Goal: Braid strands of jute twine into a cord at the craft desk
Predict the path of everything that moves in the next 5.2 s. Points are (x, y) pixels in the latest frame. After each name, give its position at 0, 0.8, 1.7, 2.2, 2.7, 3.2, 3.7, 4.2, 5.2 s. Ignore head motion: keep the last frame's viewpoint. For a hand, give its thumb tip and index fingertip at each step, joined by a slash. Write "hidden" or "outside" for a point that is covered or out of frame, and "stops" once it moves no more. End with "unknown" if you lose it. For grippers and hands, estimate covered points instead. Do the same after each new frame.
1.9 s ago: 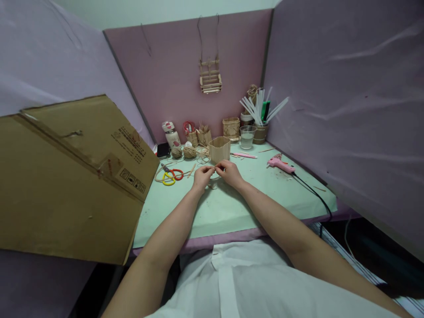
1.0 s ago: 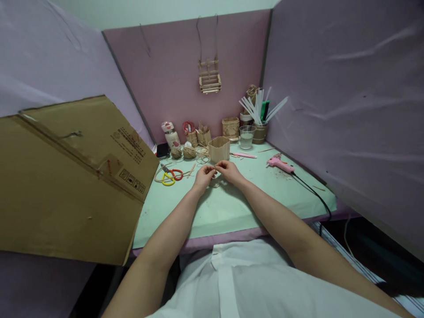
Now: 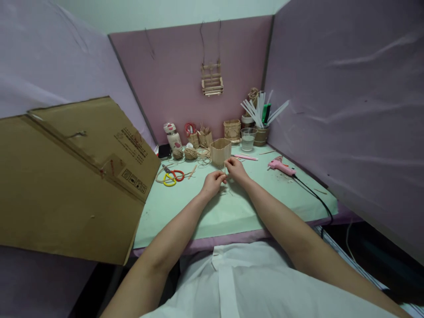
jute twine strands: (225, 170) (219, 170) (218, 168) (219, 168) (218, 167) (223, 169) (224, 169) (215, 169) (217, 168)
right hand: (225, 161)/(226, 164) (219, 168)/(218, 167) (218, 165)/(220, 168) (219, 165)/(221, 168) (223, 166)/(219, 164) (221, 162)/(223, 166) (225, 162)/(226, 167) (217, 168)/(215, 169) (216, 164)/(217, 167)

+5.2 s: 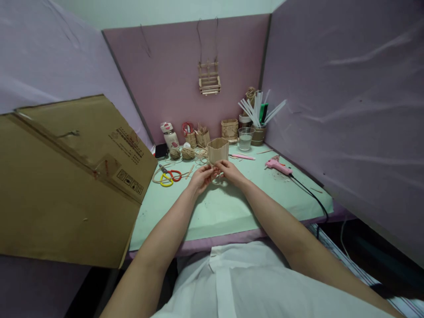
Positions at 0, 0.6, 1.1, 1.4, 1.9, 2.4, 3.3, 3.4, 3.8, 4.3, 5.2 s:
jute twine strands: (215, 169) (206, 171) (205, 172) (204, 172) (204, 173) (206, 169) (210, 169) (210, 169) (207, 169) (205, 165) (212, 167)
left hand: (214, 169)/(213, 166) (202, 164)/(200, 164) (195, 165)/(194, 163) (194, 165)/(193, 163) (196, 166)/(194, 164) (196, 163)/(196, 163) (207, 166)/(206, 165) (207, 166)/(205, 165) (200, 163)/(202, 162) (203, 162)/(203, 162) (211, 168)/(212, 168)
right hand: (214, 164)/(215, 167) (209, 174)/(208, 177) (209, 175)/(210, 179) (209, 178)/(208, 178) (210, 181)/(210, 180) (213, 174)/(213, 174) (212, 172)/(213, 173) (212, 172)/(213, 173) (212, 173)/(211, 175) (214, 164)/(214, 169) (214, 167)/(212, 167)

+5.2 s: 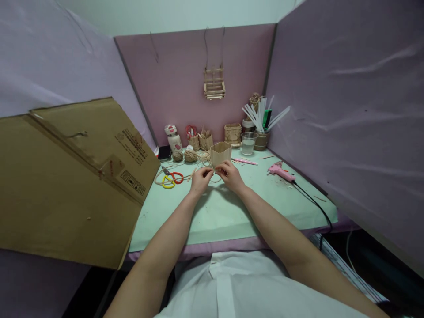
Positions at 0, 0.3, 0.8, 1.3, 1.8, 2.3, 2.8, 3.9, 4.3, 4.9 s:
jute twine strands: (215, 170) (217, 171) (217, 173) (216, 173) (215, 174) (216, 173) (215, 173) (218, 175) (225, 174) (225, 170)
left hand: (213, 171)/(214, 171) (215, 174)/(218, 173) (215, 176)/(218, 176) (215, 175)/(215, 177) (213, 176)/(214, 177) (217, 173)/(216, 174) (215, 173)/(214, 174) (218, 177)/(217, 181) (224, 181)/(222, 185) (223, 174)/(224, 176)
right hand: (216, 171)/(215, 170) (218, 169)/(218, 172) (216, 171)/(217, 174) (217, 172)/(216, 177) (216, 174)/(213, 176) (217, 172)/(217, 173) (216, 172)/(214, 174) (216, 172)/(218, 175) (225, 167)/(227, 170) (229, 160)/(231, 164)

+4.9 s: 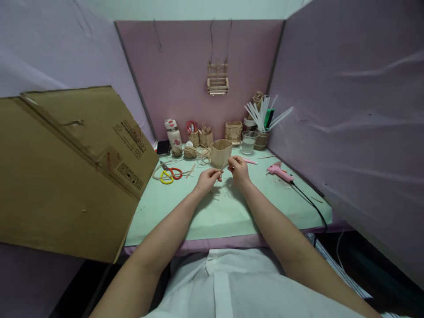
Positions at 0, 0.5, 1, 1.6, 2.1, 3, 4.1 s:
jute twine strands: (225, 168) (221, 168) (223, 171) (222, 170) (213, 169) stops
left hand: (222, 172)/(224, 173) (219, 170)/(222, 171) (221, 174)/(224, 177) (218, 169)/(220, 172) (213, 168)/(215, 172) (217, 170)/(220, 172) (214, 170)/(214, 171)
right hand: (229, 158)/(231, 162) (228, 155)/(223, 164) (223, 161)/(224, 167) (225, 161)/(226, 172) (215, 172)/(213, 165) (219, 165)/(219, 168) (216, 167)/(216, 170)

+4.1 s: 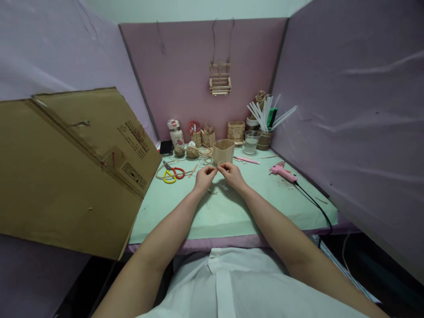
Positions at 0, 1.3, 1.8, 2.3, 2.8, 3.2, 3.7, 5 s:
jute twine strands: (217, 168) (217, 167) (219, 169) (219, 170) (228, 171) (226, 167) (220, 168) (227, 169)
left hand: (217, 170)/(217, 171) (215, 169)/(215, 170) (220, 172)/(219, 171) (218, 172)/(219, 174) (225, 176)/(225, 181) (223, 173)/(225, 176) (219, 170)/(222, 171) (222, 171)/(224, 174)
right hand: (219, 167)/(218, 170) (218, 168)/(217, 170) (219, 166)/(219, 168) (217, 168)/(218, 170) (230, 162)/(232, 166) (230, 160)/(232, 163) (226, 158)/(223, 165) (229, 161)/(230, 168)

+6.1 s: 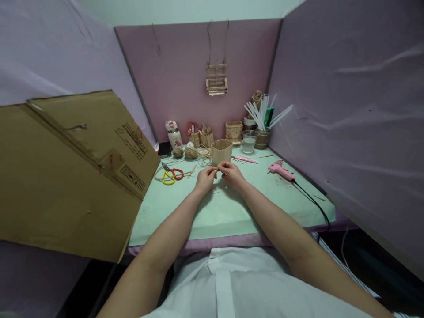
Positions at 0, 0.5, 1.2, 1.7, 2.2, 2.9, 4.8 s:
right hand: (217, 167)/(219, 168) (218, 167)/(219, 167) (216, 167)/(220, 164) (216, 169)/(219, 165) (217, 168)/(217, 169) (217, 170)/(216, 171) (227, 161)/(228, 164)

